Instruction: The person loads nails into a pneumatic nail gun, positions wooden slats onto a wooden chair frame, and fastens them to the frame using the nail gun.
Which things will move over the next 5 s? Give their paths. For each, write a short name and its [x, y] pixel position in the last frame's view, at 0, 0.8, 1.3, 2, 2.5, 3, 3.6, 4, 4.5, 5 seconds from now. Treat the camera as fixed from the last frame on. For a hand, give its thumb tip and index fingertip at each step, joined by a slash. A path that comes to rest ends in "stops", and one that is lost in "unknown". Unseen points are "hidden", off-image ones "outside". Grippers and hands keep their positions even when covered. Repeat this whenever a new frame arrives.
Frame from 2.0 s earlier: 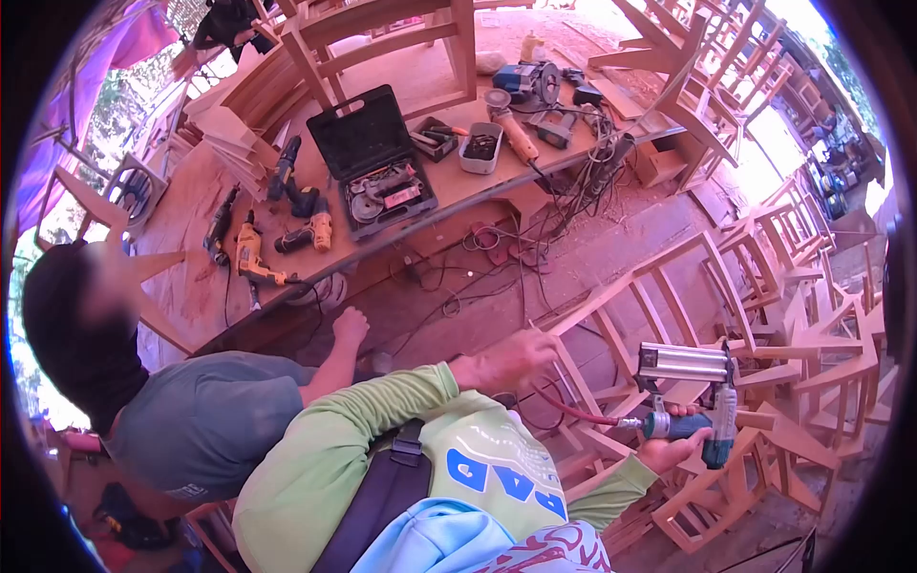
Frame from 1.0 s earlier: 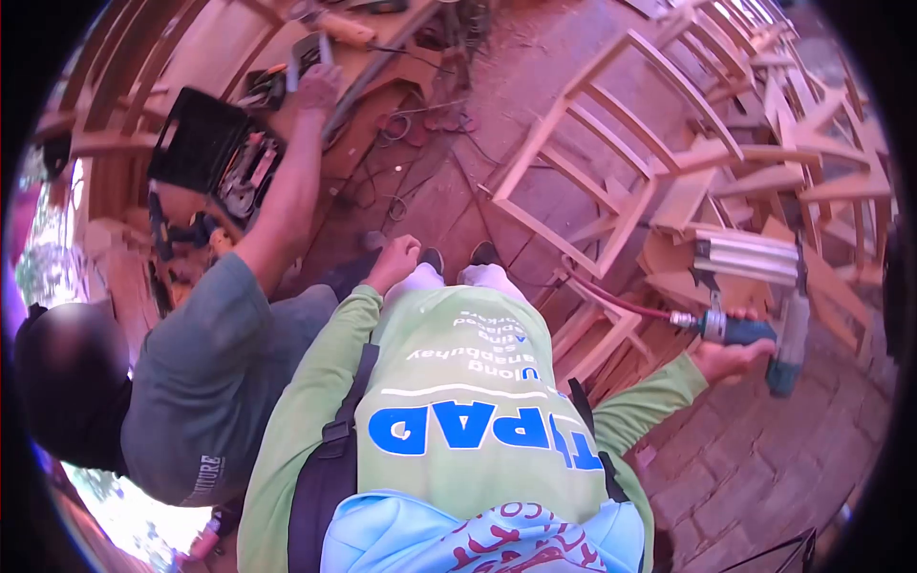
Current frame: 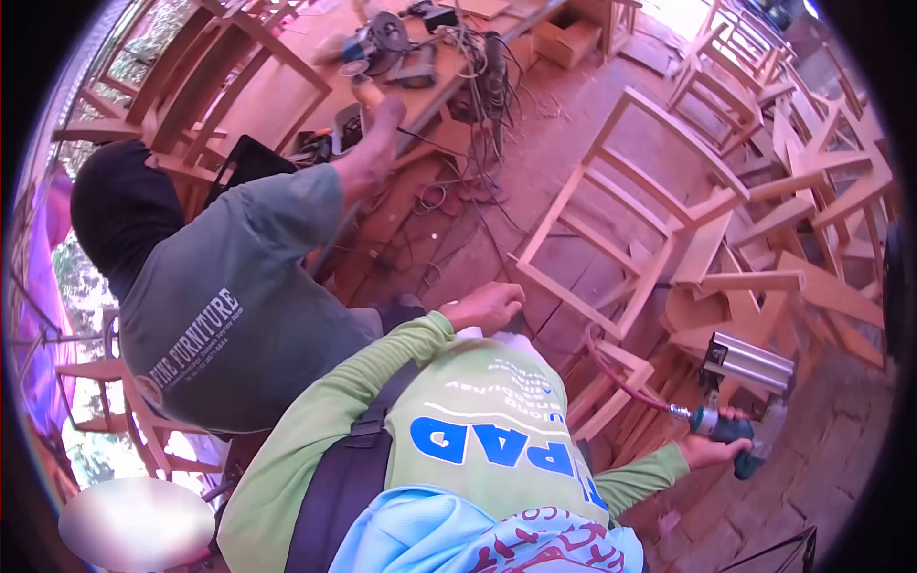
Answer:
teal and silver pneumatic nail gun: [742, 401] [688, 272] [461, 148] [392, 121] [403, 121] [389, 115] [397, 110] stops
white power cord: hidden hidden [537, 34] [537, 34] [537, 34] [537, 34] [537, 34] [347, 6] [390, 72] [361, 68]
left hand: [518, 307]/[518, 303] [508, 254]/[510, 254] [369, 152]/[371, 152] [368, 151]/[354, 149] [371, 143]/[363, 140] [361, 141]/[353, 133] [450, 35]/[454, 2] outside [444, 12]/[454, 3] [445, 63]/[436, 35]
right hand: [754, 442]/[742, 416] [730, 291]/[700, 280] [476, 121]/[464, 139] [397, 102]/[395, 119] [414, 105]/[409, 119] [403, 112]/[414, 114] [434, 63]/[445, 37] [573, 59]/[596, 53] [624, 97]/[648, 99] [618, 98]/[650, 103]

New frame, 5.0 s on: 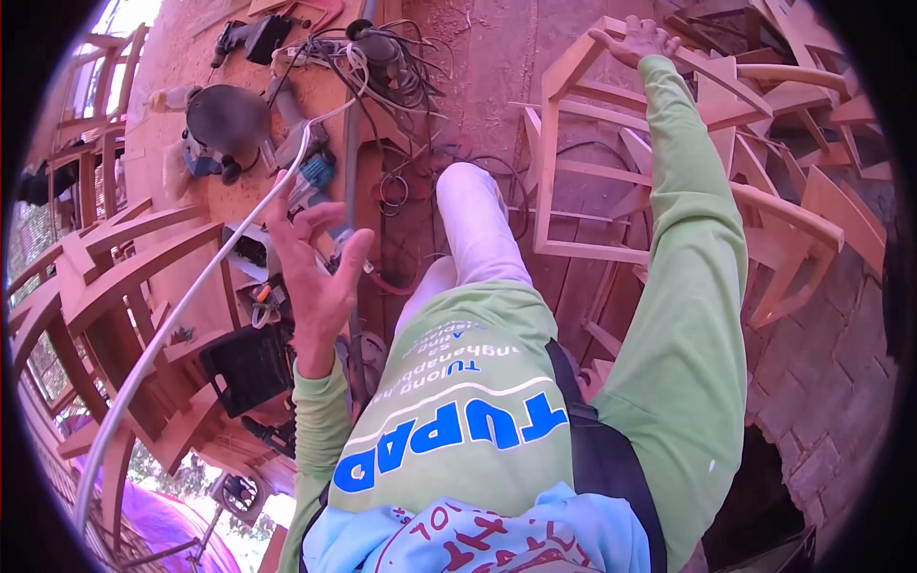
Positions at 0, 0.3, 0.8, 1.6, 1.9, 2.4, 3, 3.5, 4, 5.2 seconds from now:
white power cord: [236, 236] [197, 151] [122, 207] [105, 254] [116, 293] [85, 275] [143, 162] [211, 167] [212, 86] [198, 33]
left hand: [357, 225]/[295, 176] [335, 247]/[316, 220] [212, 106]/[144, 78] [124, 234]/[139, 236] [144, 215]/[155, 204] [142, 178]/[155, 172] [253, 82]/[276, 86] [310, 72]/[302, 81] [274, 63]/[272, 87] outside

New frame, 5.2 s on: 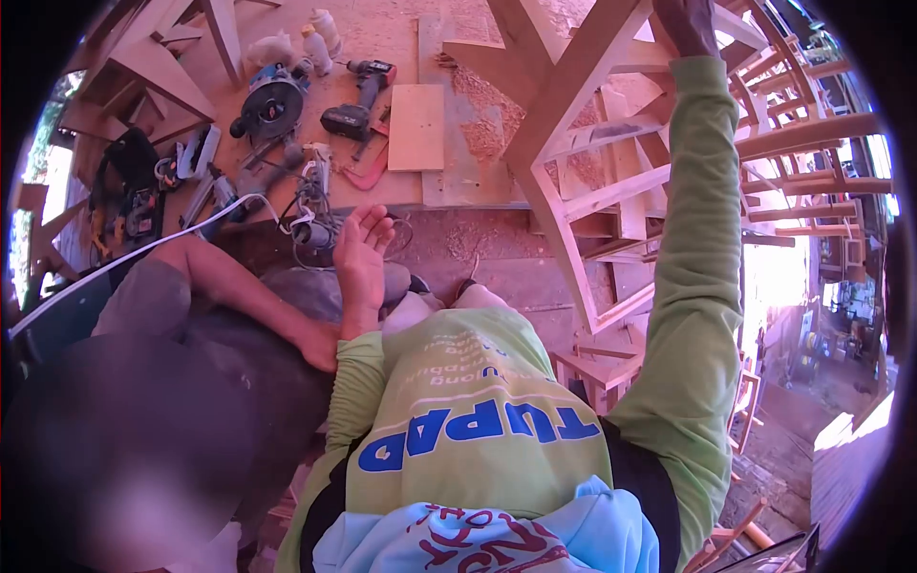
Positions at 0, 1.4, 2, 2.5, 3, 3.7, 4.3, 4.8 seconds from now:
strip of silver nails: hidden hidden hidden hidden [399, 23] [378, 10] [434, 125] [462, 221]
clear plastic nail tray: outside outside outside [388, 23] [393, 32] stops
left hand: [346, 220]/[368, 206] outside outside [385, 5]/[384, 9] [394, 27]/[389, 25] [374, 6]/[381, 7] [443, 129]/[439, 133] [464, 231]/[466, 233]

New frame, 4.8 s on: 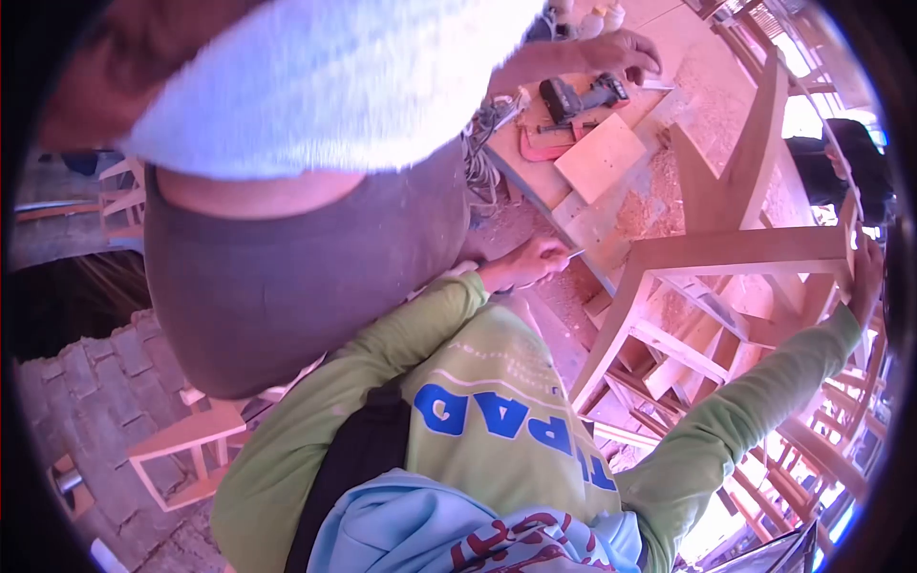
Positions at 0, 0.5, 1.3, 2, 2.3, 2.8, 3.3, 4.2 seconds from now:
strip of silver nails: [573, 255] [547, 332] [432, 351] [341, 362] [286, 358] [307, 354] [301, 348] [284, 353]
white power cord: hidden hidden [159, 287] hidden hidden hidden hidden [165, 143]
left hand: [567, 263]/[566, 266] [536, 340]/[538, 330] [485, 368]/[489, 355] [336, 374]/[337, 358] [291, 368]/[288, 358] [314, 354]/[310, 349] [307, 345]/[306, 345] [288, 352]/[296, 352]
right hand: [860, 224]/[860, 230] [870, 217]/[870, 217] [403, 569]/[366, 506] [336, 420]/[342, 383] [377, 395]/[384, 372] [286, 515]/[277, 501] outside [177, 172]/[179, 154]

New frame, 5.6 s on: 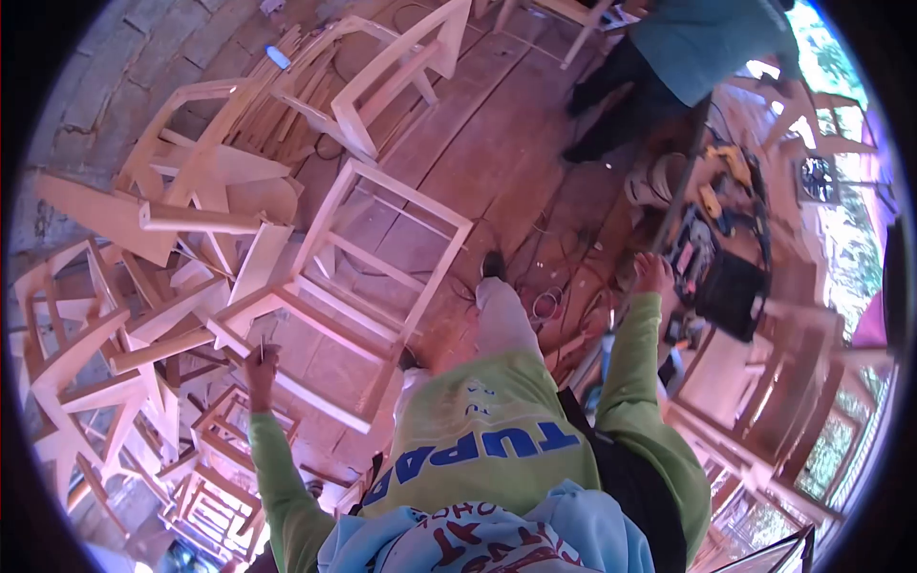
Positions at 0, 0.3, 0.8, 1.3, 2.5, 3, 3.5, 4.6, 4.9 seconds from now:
strip of silver nails: [262, 351] [370, 253] outside hidden hidden hidden hidden outside outside
left hand: [275, 348]/[280, 348] [384, 249]/[388, 252] unknown
right hand: [656, 255]/[656, 253] [666, 233]/[664, 232] [838, 164]/[839, 153] unknown

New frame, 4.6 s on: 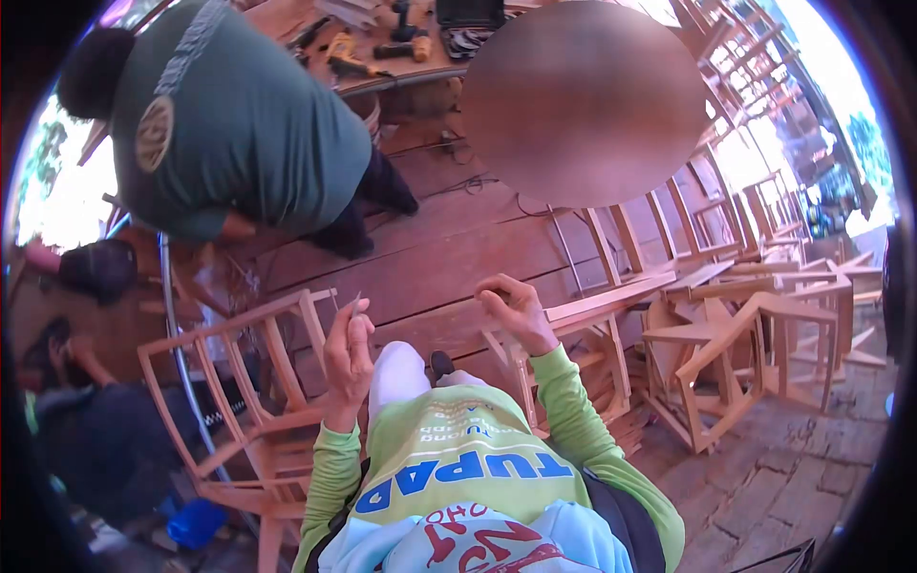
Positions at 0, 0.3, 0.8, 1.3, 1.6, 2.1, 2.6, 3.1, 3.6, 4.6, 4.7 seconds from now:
strip of silver nails: [355, 302] [391, 224] [446, 112] [505, 60] [514, 55] [527, 50] [537, 46] [545, 44] [567, 38] hidden hidden
left hand: [357, 321]/[362, 306] [397, 236]/[395, 219] [459, 119]/[445, 111] [510, 64]/[509, 65] [522, 59]/[522, 61] [559, 46]/[561, 42] [551, 51]/[554, 49] [546, 44]/[543, 45] [568, 41]/[564, 36] stops
right hand: [484, 298]/[478, 294] [508, 267]/[504, 265] [551, 183]/[547, 183] [592, 104]/[592, 101] [584, 68]/[586, 63] [567, 61]/[569, 52] [567, 63]/[566, 55] [566, 61]/[567, 51] [588, 62]/[596, 68] [590, 51]/[586, 56] [590, 51]/[586, 56]

